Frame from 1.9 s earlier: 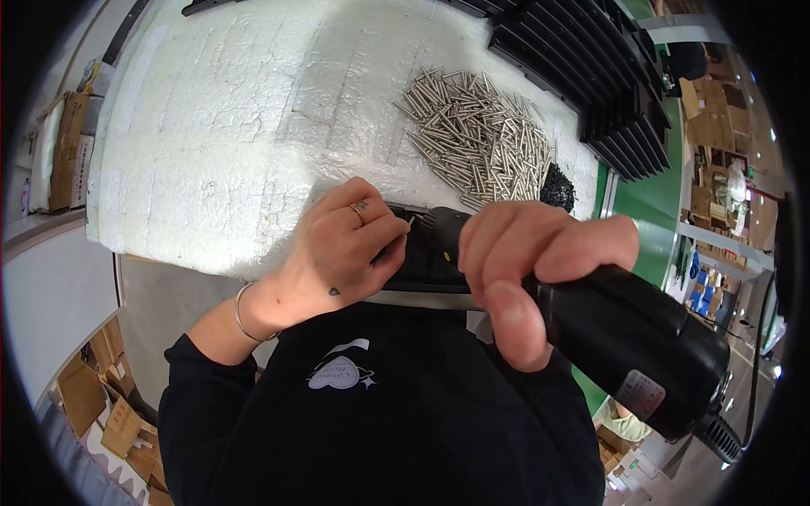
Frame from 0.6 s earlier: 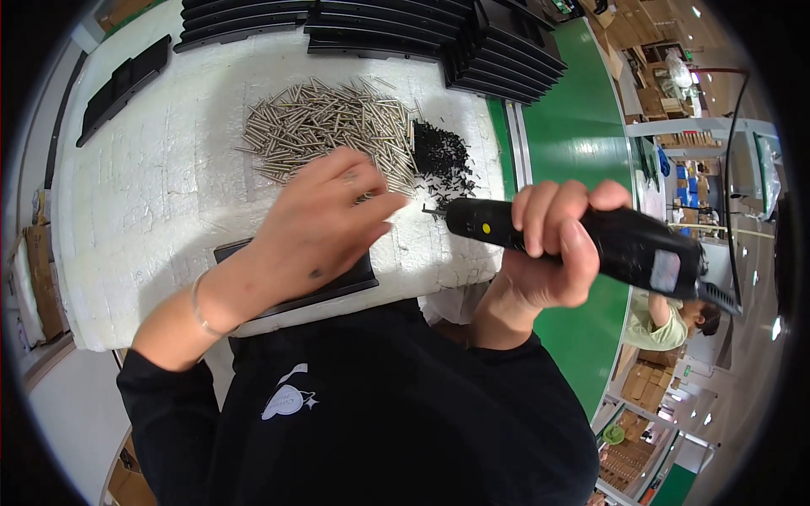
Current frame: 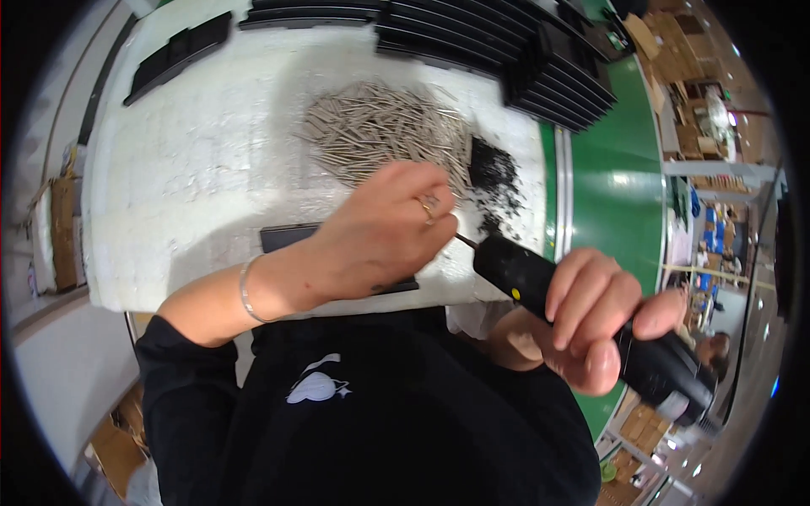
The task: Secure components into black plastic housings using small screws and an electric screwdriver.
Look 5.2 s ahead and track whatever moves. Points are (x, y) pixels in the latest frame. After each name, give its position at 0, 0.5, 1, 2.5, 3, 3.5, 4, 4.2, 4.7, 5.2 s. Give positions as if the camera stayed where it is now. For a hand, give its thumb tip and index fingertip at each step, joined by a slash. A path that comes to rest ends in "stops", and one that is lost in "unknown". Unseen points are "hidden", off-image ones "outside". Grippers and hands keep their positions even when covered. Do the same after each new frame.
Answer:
black electric screwdriver: (601, 331) (581, 311) (546, 301) (427, 305) (583, 247) (611, 245) (615, 265) (617, 243) (623, 268) (619, 237)
black plastic housing: (337, 257) (337, 257) (337, 257) (346, 271) (336, 264) (117, 82) (120, 107) (96, 190) (105, 216) (105, 216)
black plastic housing: (177, 54) (177, 54) (177, 54) (177, 54) (177, 54) (177, 54) (177, 54) (177, 54) (187, 61) (232, 150)
left hand: (423, 238)/(442, 227) (305, 142)/(306, 131) (321, 233)/(323, 220) (339, 250)/(332, 247) (349, 288)/(340, 222) (145, 92)/(136, 54) (140, 144)/(122, 102) (125, 214)/(94, 186) (174, 92)/(189, 37) (212, 187)/(201, 117)
right hand: (593, 352)/(657, 319) (584, 321)/(630, 280) (522, 318)/(609, 258) (337, 293)/(370, 257) (621, 253)/(657, 197) (627, 231)/(644, 199) (624, 249)/(640, 229) (623, 223)/(637, 202) (626, 248)/(646, 229) (629, 222)/(649, 184)

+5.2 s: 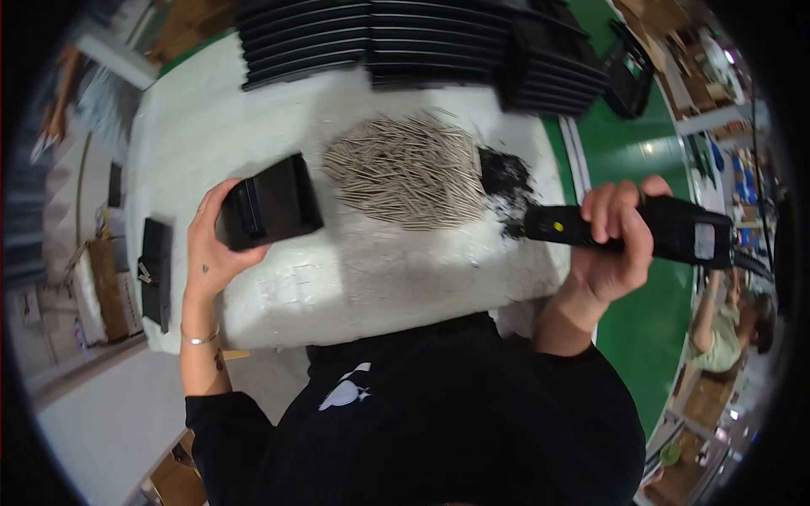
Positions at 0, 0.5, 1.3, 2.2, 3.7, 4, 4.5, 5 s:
black electric screwdriver: (628, 229) (624, 251) (648, 255) (618, 293) (498, 298) (475, 317) (479, 312) (611, 235)
black plastic housing: (268, 205) (393, 297) (395, 295) (395, 295) (393, 298) (394, 298) (390, 300) (405, 289)
silver metal pin: hidden hidden hidden hidden (390, 266) (395, 267) (392, 275) (388, 282)
left hand: (256, 240)/(233, 180) (353, 333)/(367, 264) (513, 224)/(515, 212) (458, 226)/(459, 212) (376, 285)/(377, 274) (384, 290)/(387, 279) (395, 297)/(393, 287) (404, 286)/(401, 268)
right hand: (634, 213)/(649, 170) (608, 232)/(628, 204) (653, 239)/(671, 207) (628, 299)/(659, 264) (451, 314)/(490, 262) (405, 318)/(441, 272) (377, 300)/(398, 266) (590, 215)/(608, 187)

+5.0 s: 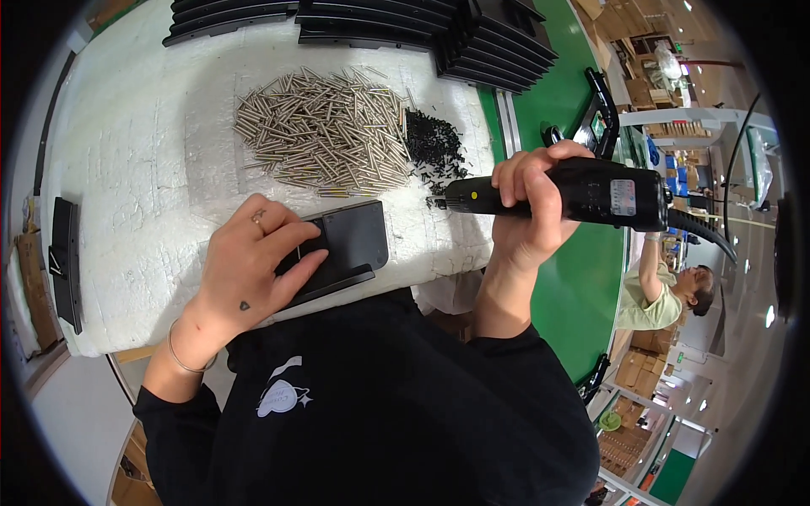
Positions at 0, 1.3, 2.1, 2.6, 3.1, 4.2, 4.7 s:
black electric screwdriver: (557, 194) (597, 241) (550, 251) (505, 258) (470, 254) (494, 221) (555, 188)
black plastic housing: (316, 256) (300, 269) (300, 269) (300, 269) (306, 265) (315, 260) (319, 306)
left hand: (316, 254)/(311, 232) (441, 200)/(439, 188) (266, 177)/(264, 166) (299, 239)/(299, 232) (304, 241)/(301, 233) (312, 268)/(304, 237) (294, 354)/(310, 285)
right hand: (533, 171)/(554, 143) (613, 246)/(645, 211) (561, 255)/(599, 206) (483, 278)/(557, 207) (415, 265)/(473, 204) (425, 234)/(472, 154) (531, 163)/(552, 134)

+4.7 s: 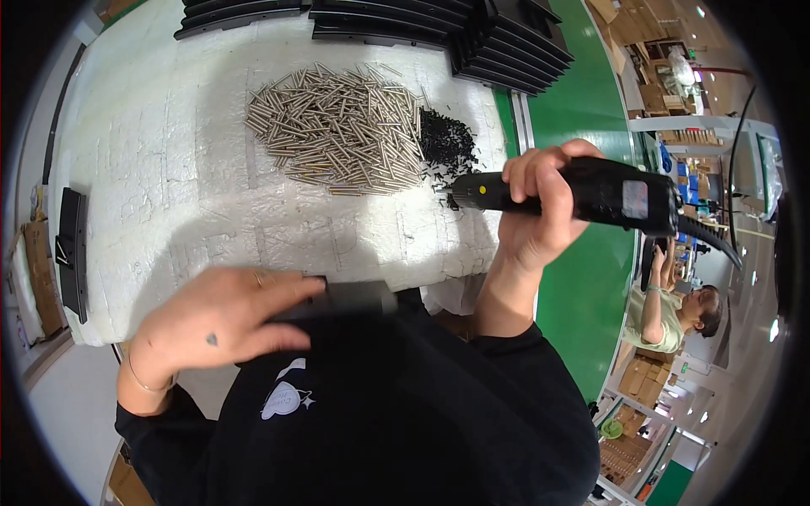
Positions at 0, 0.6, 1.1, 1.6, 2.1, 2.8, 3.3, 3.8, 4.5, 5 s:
black electric screwdriver: (567, 192) (581, 200) (613, 224) (599, 231) (609, 242) (588, 232) (582, 234) (567, 242) (395, 295) (352, 291)
black plastic housing: (327, 304) (304, 260) (302, 268) stops
silver metal pin: hidden hidden hidden hidden hidden hidden hidden (276, 149) (267, 245) (270, 244)
left hand: (300, 351)/(317, 283) (342, 267)/(354, 201) (454, 176)/(456, 162) (447, 184)/(443, 172) (448, 180)/(456, 157) (283, 155)/(282, 146) (280, 153)/(280, 145) (268, 161)/(266, 153) (262, 260)/(257, 254) (265, 259)/(258, 257)
right hand: (544, 166)/(566, 137) (579, 176)/(604, 146) (630, 216)/(653, 187) (611, 229)/(647, 194) (626, 243)/(661, 212) (609, 227)/(636, 193) (599, 226)/(624, 190) (580, 238)/(616, 189) (339, 311)/(387, 246) (308, 304)/(331, 242)

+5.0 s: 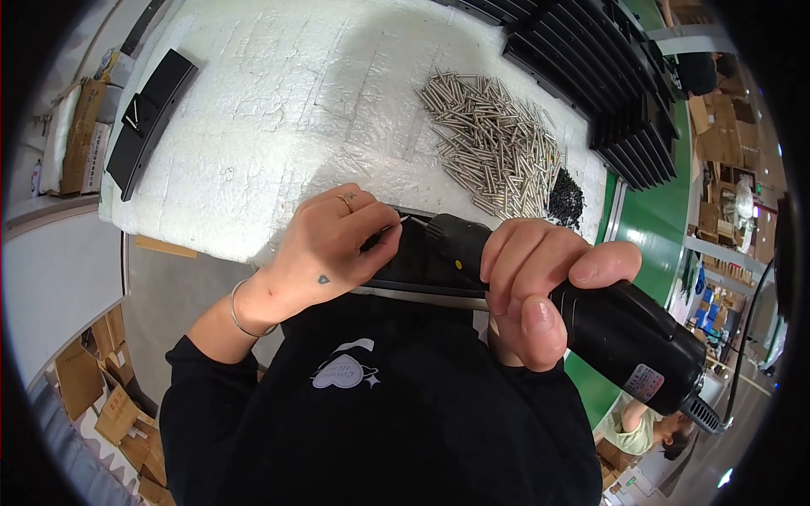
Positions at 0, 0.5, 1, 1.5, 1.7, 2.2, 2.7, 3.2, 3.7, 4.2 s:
black electric screwdriver: (576, 310) (571, 310) (662, 292) (654, 298) (657, 341) (653, 355) (650, 361) (650, 346) (645, 342) (611, 329)
black plastic housing: (405, 257) (411, 260) (415, 251) (435, 252) (421, 255) stops
silver metal pin: (404, 220) (406, 223) hidden hidden hidden hidden hidden (418, 240) stops
silver metal pin: hidden hidden hidden hidden hidden hidden hidden hidden (440, 151) (418, 223)
left hand: (390, 231)/(388, 227) (402, 247)/(397, 243) (390, 245)/(394, 241) (479, 252)/(485, 239) (518, 263)/(533, 242) (504, 252)/(523, 249) (496, 253)/(512, 252) (447, 149)/(456, 142) (423, 156)/(430, 151) (401, 230)/(409, 220)
right hand: (507, 304)/(584, 270) (453, 288)/(523, 252) (648, 263)/(679, 237) (654, 281)/(675, 264) (668, 349)/(698, 328) (661, 385)/(698, 357) (646, 389)/(687, 368) (653, 357)/(690, 335) (649, 351)/(692, 327) (551, 326)/(627, 294)

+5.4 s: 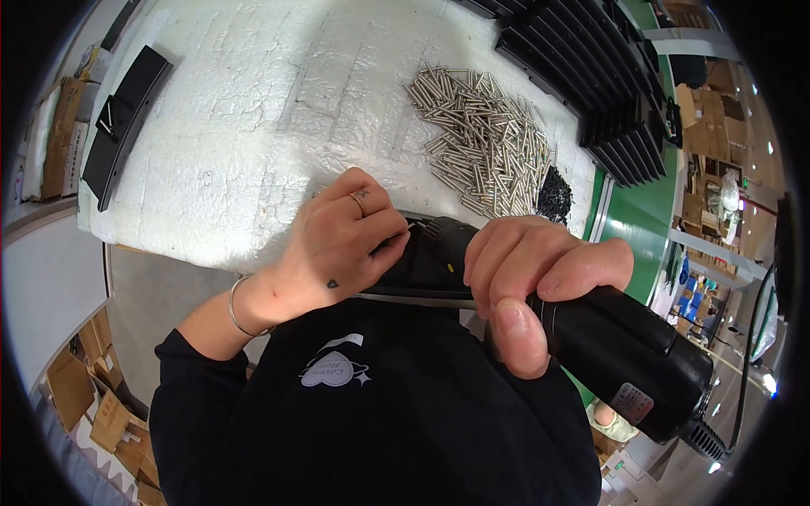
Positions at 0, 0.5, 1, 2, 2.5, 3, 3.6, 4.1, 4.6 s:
black electric screwdriver: (582, 329) (635, 316) (645, 308) (643, 312) (641, 333) (634, 300) (648, 319) (654, 330) (650, 348)
black plastic housing: (405, 266) (411, 255) (141, 31) hidden hidden (146, 103) stops
black plastic housing: hidden hidden hidden outside outside (431, 271) (419, 269) stops
left hand: (396, 234)/(396, 229) (409, 268)/(423, 213) (112, 96)/(140, 35) outside outside (388, 296)/(427, 232) (539, 249)/(550, 232) (553, 236)/(562, 230) (548, 264)/(556, 251)
right hand: (494, 313)/(565, 281) (657, 341)/(700, 300) (659, 304)/(675, 285) (649, 299)/(666, 281) (644, 323)/(658, 309) (630, 280)/(648, 266) (652, 310)/(674, 294) (662, 331)/(682, 317) (650, 359)/(673, 346)

